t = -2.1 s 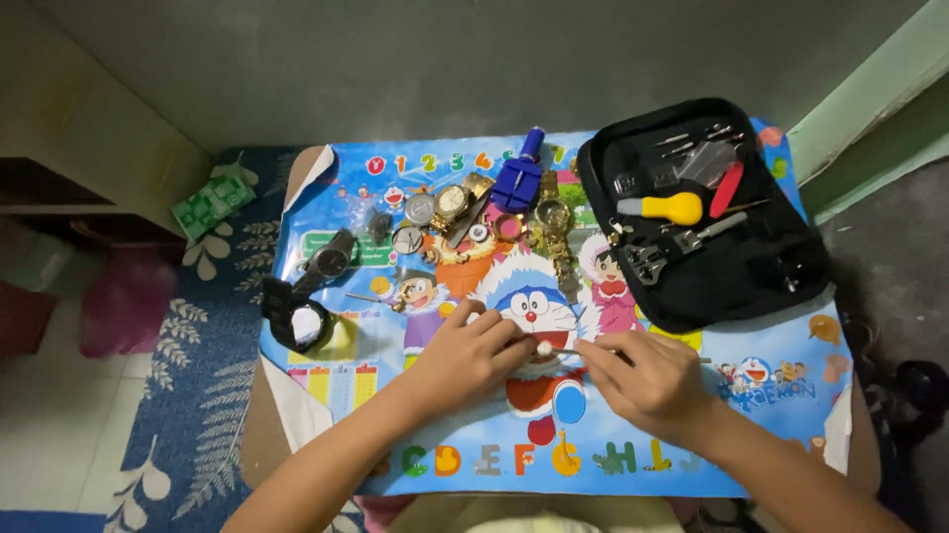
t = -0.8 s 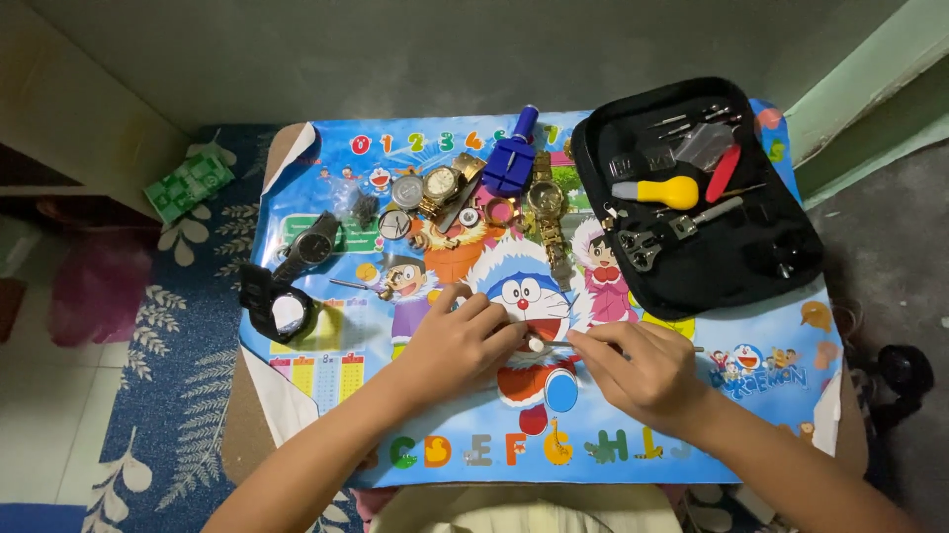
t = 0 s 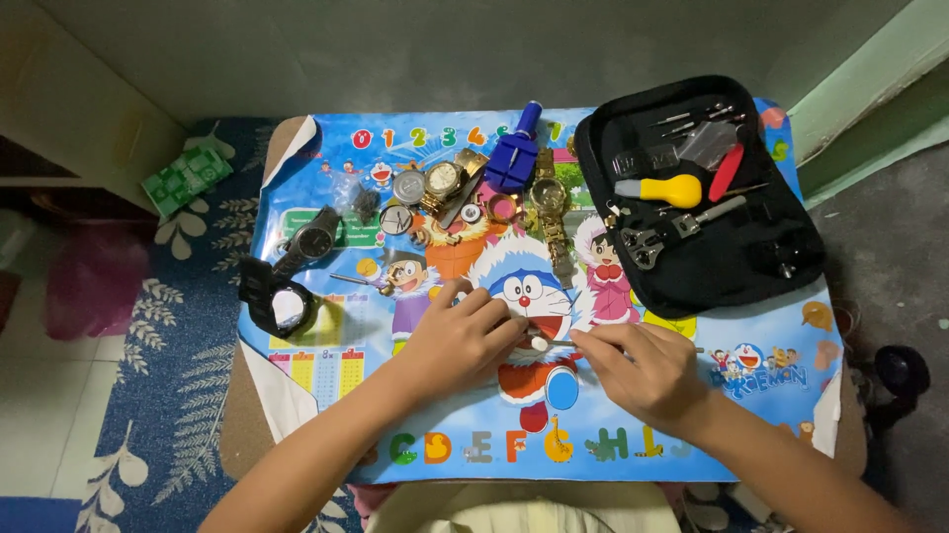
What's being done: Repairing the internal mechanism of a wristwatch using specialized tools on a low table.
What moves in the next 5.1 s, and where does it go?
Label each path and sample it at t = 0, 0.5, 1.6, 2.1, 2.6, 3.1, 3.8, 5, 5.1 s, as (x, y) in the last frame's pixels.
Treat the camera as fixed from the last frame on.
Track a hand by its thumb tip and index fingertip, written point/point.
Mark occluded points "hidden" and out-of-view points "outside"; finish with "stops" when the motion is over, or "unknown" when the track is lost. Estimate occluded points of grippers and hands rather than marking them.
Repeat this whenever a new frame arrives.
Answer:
thin metal tweezers: (568, 343) (562, 340) (554, 340) (552, 330) (556, 337) stops

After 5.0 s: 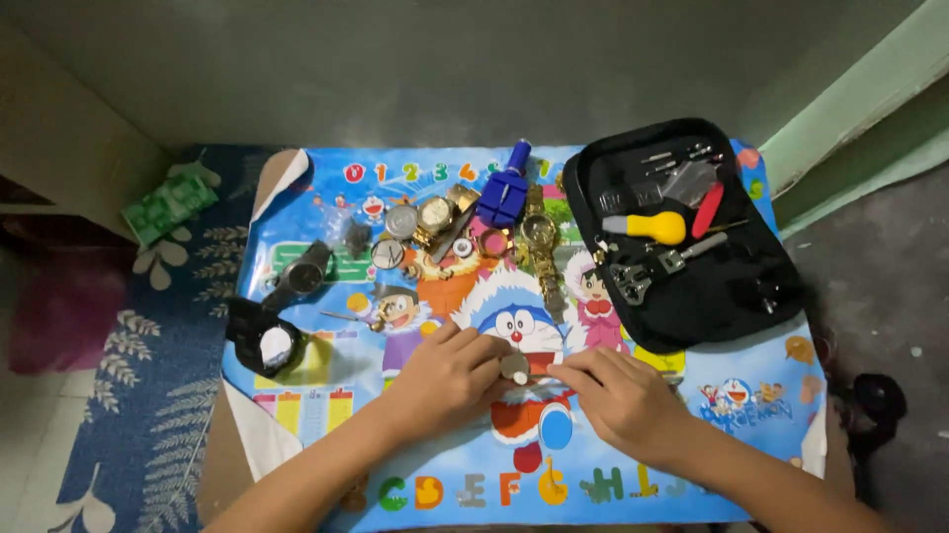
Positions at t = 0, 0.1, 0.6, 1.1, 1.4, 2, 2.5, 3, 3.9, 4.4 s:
left hand: (505, 382)/(505, 369) (506, 386)/(500, 375) (505, 384)/(497, 377) (509, 383)/(496, 377) (509, 383)/(504, 370) (503, 383)/(505, 371) (506, 383)/(503, 376) (513, 377)/(484, 385) (510, 388)/(494, 363) (516, 386)/(520, 347)

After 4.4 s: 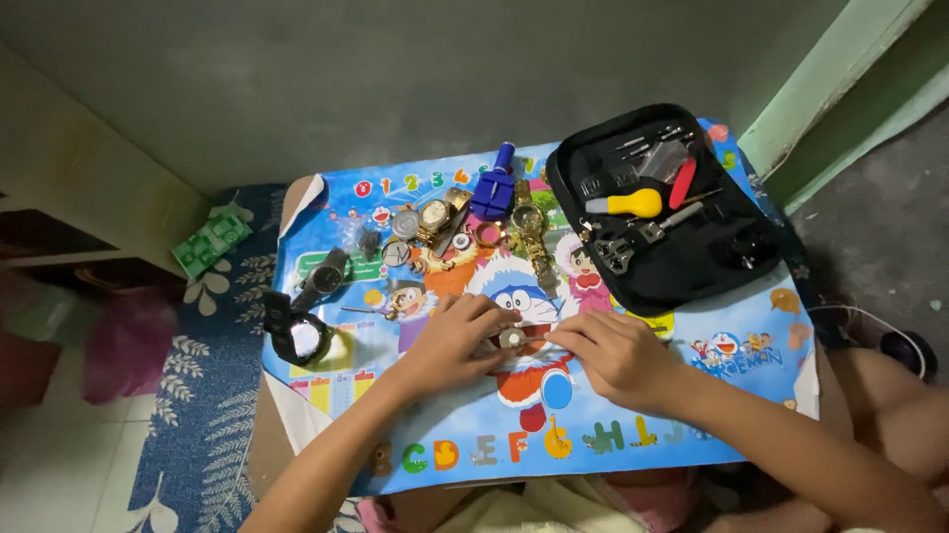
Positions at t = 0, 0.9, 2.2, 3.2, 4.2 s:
thin metal tweezers: (541, 338) (560, 337) (550, 344) (549, 341) (559, 325)
small white cotton wad: (515, 338) hidden (524, 348) (521, 348) (540, 328)
left hand: (516, 356)/(518, 321) (515, 354)/(512, 318) (515, 351)/(520, 323) (514, 347)/(502, 346) (513, 347)/(506, 342)
right hand: (582, 337)/(549, 338) (558, 340)/(572, 333) (556, 341)/(557, 339) (560, 331)/(555, 337) (565, 322)/(565, 322)

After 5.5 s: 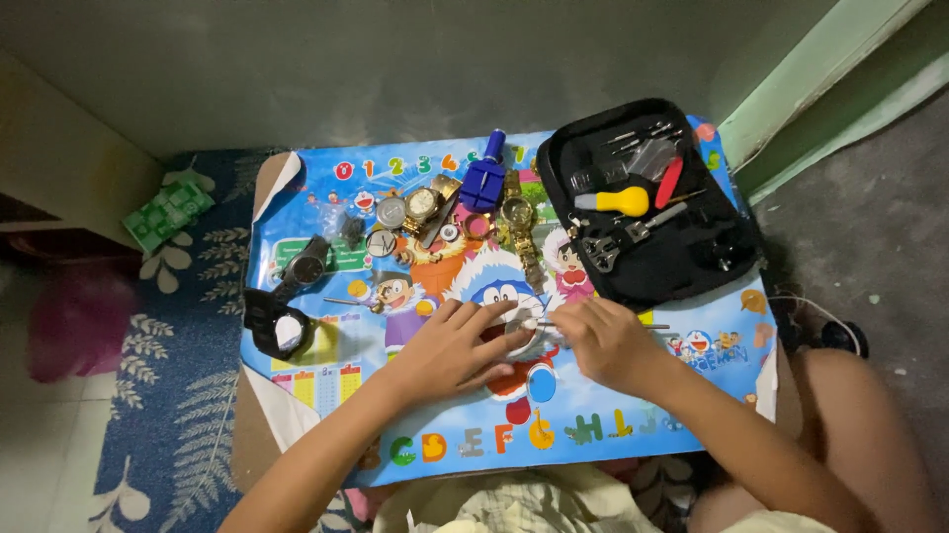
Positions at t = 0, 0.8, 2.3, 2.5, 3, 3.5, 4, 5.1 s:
left hand: (514, 368)/(527, 332) (507, 381)/(525, 344) (513, 395)/(523, 348) stops
right hand: (560, 319)/(552, 320) (565, 337)/(545, 327) (558, 325)/(534, 328) (561, 327)/(536, 328) stops

